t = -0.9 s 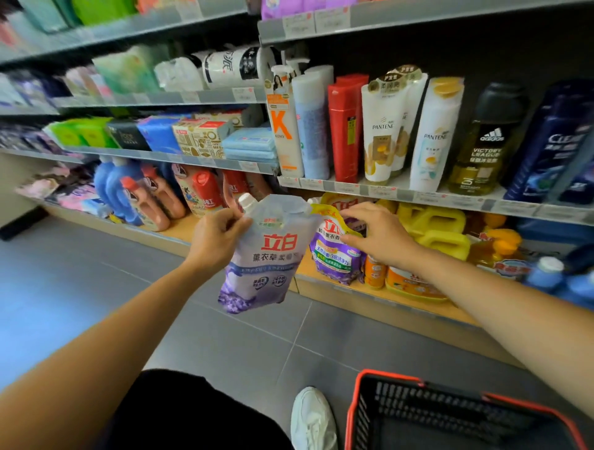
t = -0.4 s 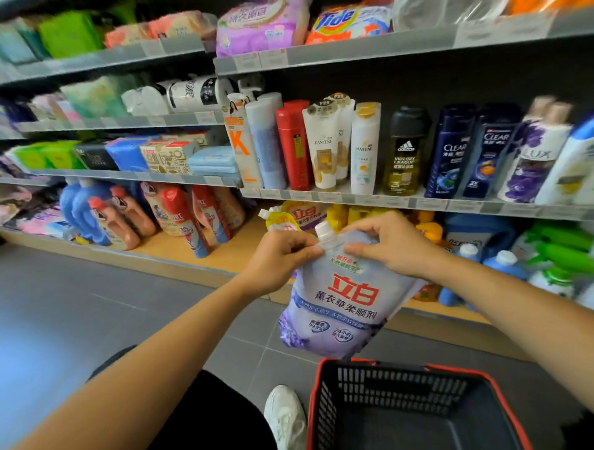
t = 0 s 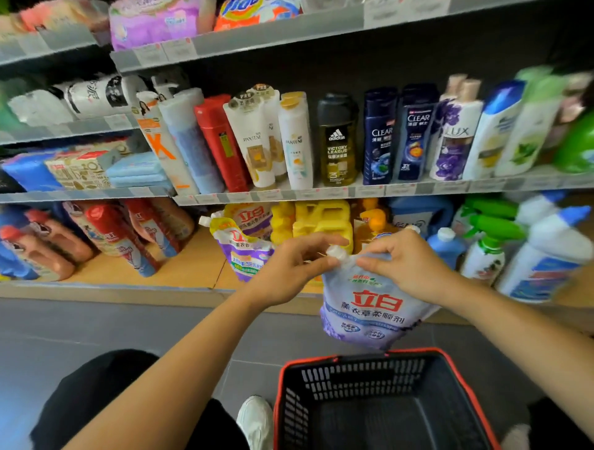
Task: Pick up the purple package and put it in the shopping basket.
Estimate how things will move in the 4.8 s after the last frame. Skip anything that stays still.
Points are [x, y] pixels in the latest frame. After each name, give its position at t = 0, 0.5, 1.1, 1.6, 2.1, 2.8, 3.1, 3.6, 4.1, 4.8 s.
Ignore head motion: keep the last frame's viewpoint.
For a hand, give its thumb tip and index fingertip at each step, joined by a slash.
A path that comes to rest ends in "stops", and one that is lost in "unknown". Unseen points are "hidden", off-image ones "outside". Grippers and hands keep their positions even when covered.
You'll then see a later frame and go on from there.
pale purple fabric softener pouch: [373, 302] [411, 307] [408, 308] [409, 312] [407, 314] [409, 312] [409, 313] [408, 314] [407, 314] [413, 260]
left hand: [333, 257]/[343, 241] [367, 262]/[373, 252] [363, 268]/[378, 258] [348, 242]/[354, 254] [365, 261]/[364, 268] [367, 252]/[367, 255] [359, 260]/[373, 249] [373, 265]/[365, 266] [373, 272]/[373, 264] [351, 279]/[351, 287]
right hand: [357, 260]/[366, 270] [388, 260]/[392, 266] [386, 264]/[383, 264] [385, 265]/[382, 266] [384, 267]/[381, 269] [386, 267]/[382, 267] [388, 268]/[384, 268] [386, 268]/[383, 270] [387, 270]/[386, 272] [439, 209]/[438, 192]

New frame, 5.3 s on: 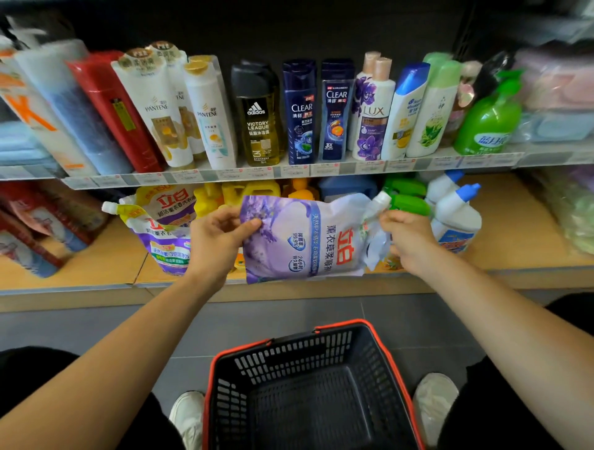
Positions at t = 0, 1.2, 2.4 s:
pale purple fabric softener pouch: [314, 238] [305, 399] [308, 351]
black shopping basket with red rim: [308, 395] [308, 395] [306, 371]
left hand: [258, 219]/[256, 213] [240, 408]/[236, 404] [238, 338]/[240, 310]
right hand: [380, 220]/[373, 215] [346, 375]/[353, 370] [364, 331]/[369, 300]

